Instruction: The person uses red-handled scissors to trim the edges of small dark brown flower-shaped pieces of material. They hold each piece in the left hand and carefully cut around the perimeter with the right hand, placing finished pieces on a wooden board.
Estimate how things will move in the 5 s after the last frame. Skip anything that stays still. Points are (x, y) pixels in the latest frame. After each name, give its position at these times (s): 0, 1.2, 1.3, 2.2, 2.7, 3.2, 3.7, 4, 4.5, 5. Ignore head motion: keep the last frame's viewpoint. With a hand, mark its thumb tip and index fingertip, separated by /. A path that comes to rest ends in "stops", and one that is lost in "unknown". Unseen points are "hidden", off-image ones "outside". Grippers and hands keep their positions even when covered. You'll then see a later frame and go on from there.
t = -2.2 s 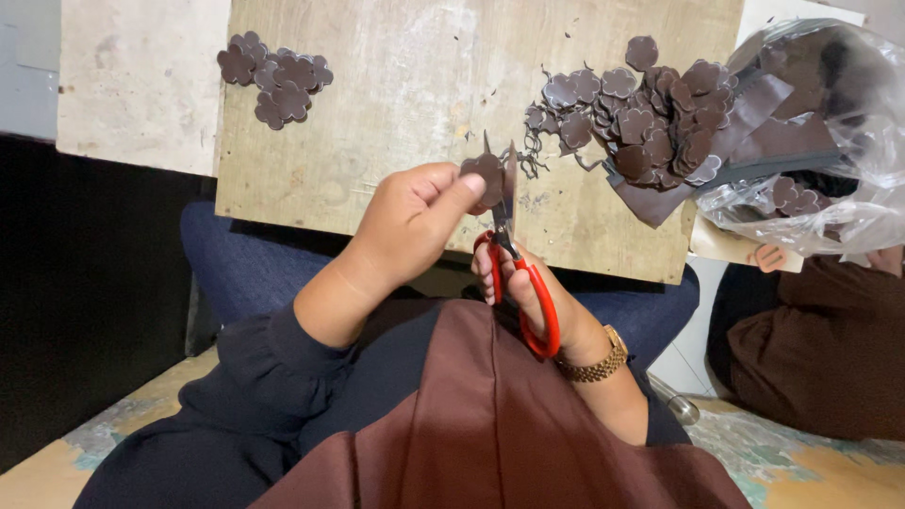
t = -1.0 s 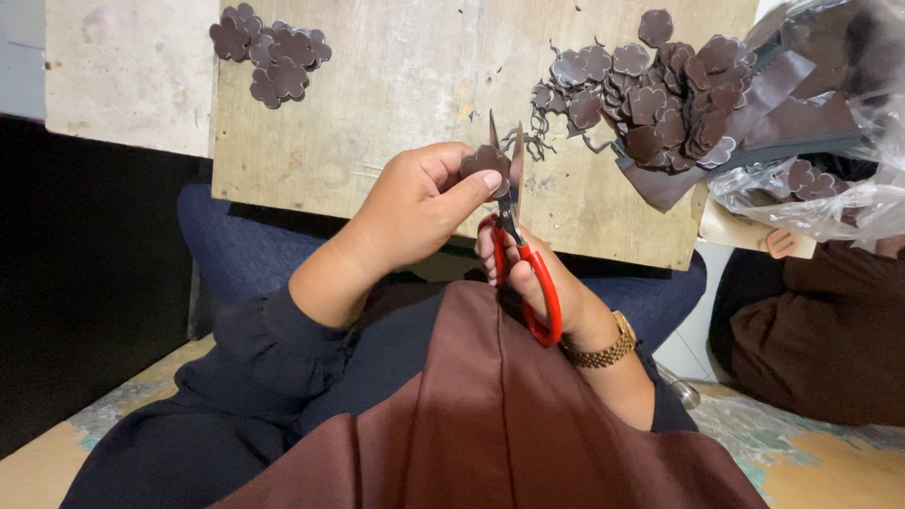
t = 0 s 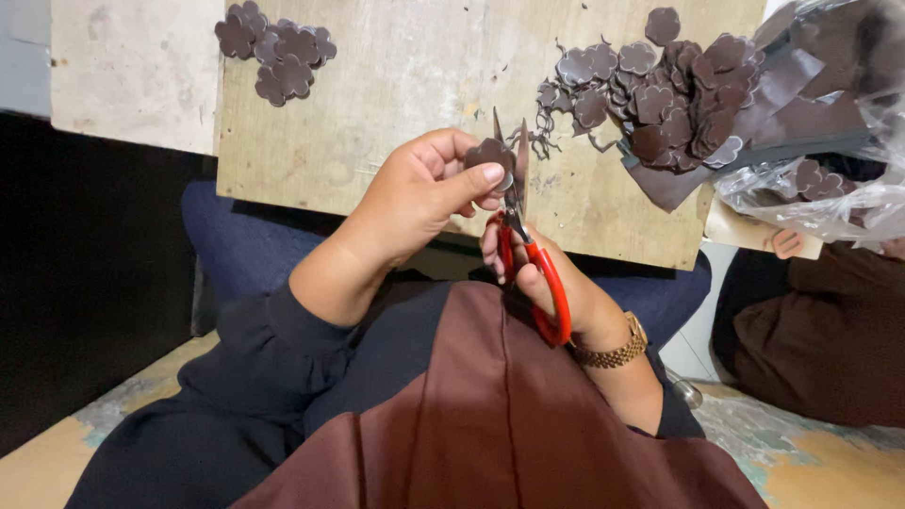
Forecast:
dark brown flower-shaped piece: (489, 164) (491, 172) (490, 171) (488, 170) (490, 175) (501, 187) (503, 191) (501, 189) (504, 186) (503, 179)
left hand: (492, 172)/(494, 168) (496, 184)/(492, 175) (494, 185)/(491, 176) (494, 182)/(487, 176) (493, 183)/(487, 178) (501, 194)/(497, 196) (498, 182)/(500, 184) (498, 182)/(500, 181) (498, 174)/(505, 175) (499, 169)/(498, 170)
right hand: (531, 275)/(484, 244) (536, 286)/(484, 246) (536, 286)/(486, 248) (540, 272)/(501, 268) (545, 281)/(489, 262) (546, 279)/(483, 254) (550, 284)/(482, 238) (548, 275)/(485, 235) (557, 278)/(487, 247) (536, 248)/(499, 253)

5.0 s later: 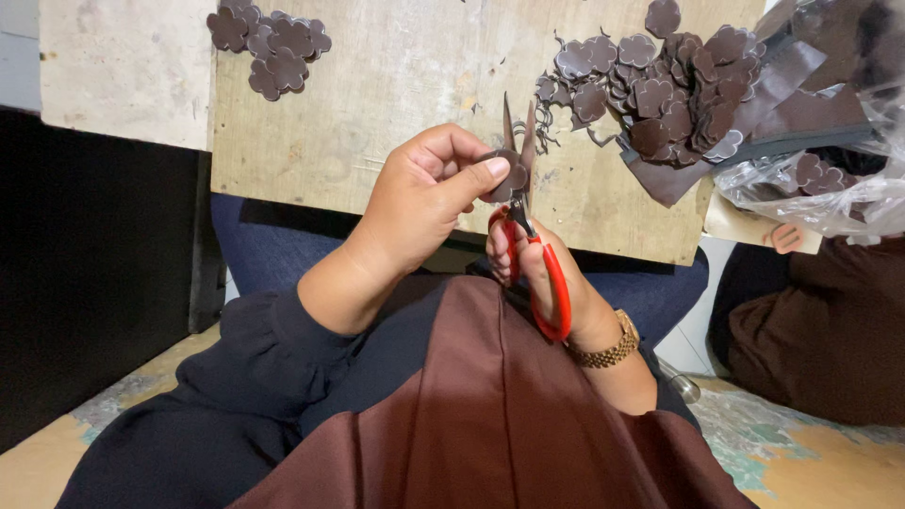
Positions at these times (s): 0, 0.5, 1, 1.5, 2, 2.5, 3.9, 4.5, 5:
dark brown flower-shaped piece: (502, 174) (496, 174) (485, 171) (474, 164) (472, 170) (471, 171) (472, 157) stops
left hand: (498, 165)/(496, 166) (494, 165)/(493, 165) (485, 162)/(491, 160) (480, 156)/(480, 160) (487, 164)/(483, 170) (486, 167)/(482, 174) stops
right hand: (535, 244)/(497, 249) (526, 245)/(502, 255) (523, 245)/(502, 260) (528, 236)/(506, 254) (525, 259)/(486, 252) (523, 258)/(494, 257) (527, 258)/(486, 236) (523, 268)/(489, 246) (521, 262)/(488, 248)

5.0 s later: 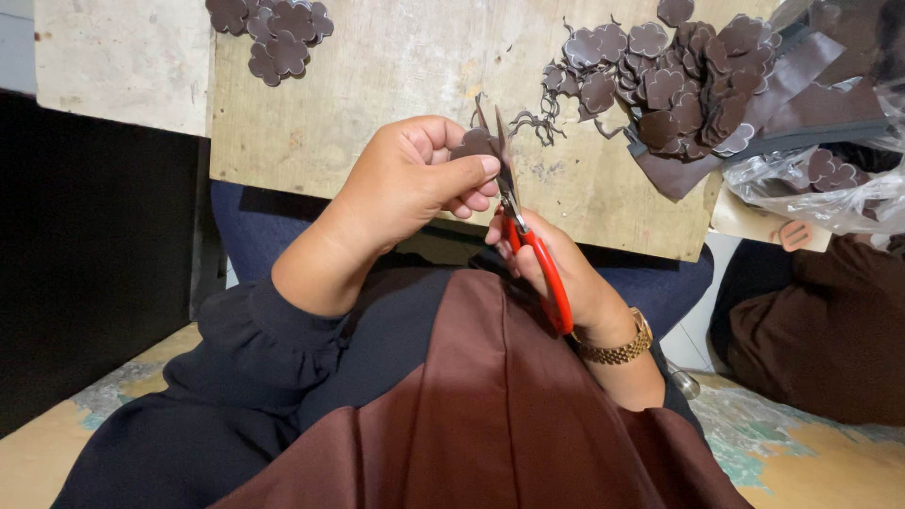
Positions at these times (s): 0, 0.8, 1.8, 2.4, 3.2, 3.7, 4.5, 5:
left hand: (487, 162)/(486, 165) (486, 153)/(486, 164) (490, 153)/(487, 167) (488, 156)/(485, 166) (478, 171)/(475, 178) (478, 169)/(472, 179) (488, 167)/(488, 174) (484, 143)/(481, 143)

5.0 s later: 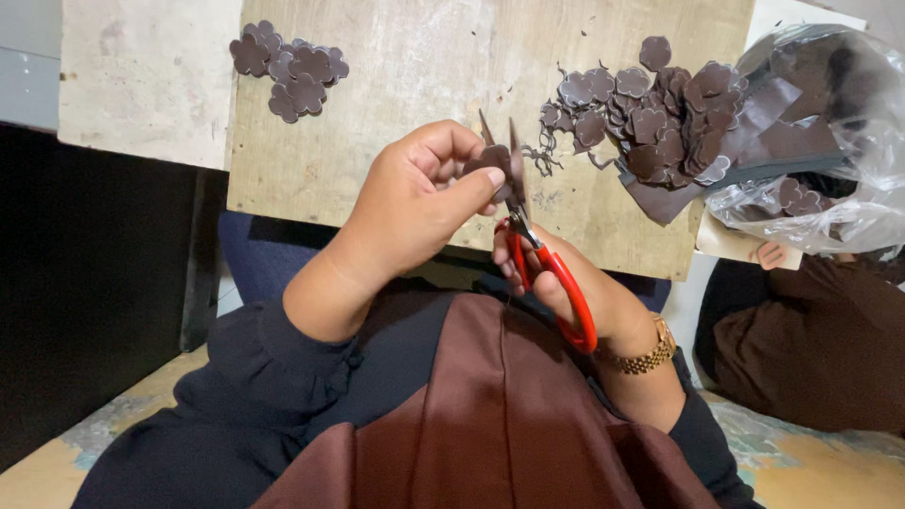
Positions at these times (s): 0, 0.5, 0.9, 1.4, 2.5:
dark brown flower-shaped piece: (488, 171) (491, 187) (503, 193) (510, 201) (502, 196)
left hand: (493, 174)/(489, 174) (497, 188)/(495, 185) (501, 198)/(505, 200) (510, 201)/(506, 211) (500, 195)/(499, 203)
right hand: (547, 281)/(494, 260) (544, 289)/(482, 232) (556, 299)/(487, 242) (550, 290)/(489, 250) (539, 266)/(500, 267)

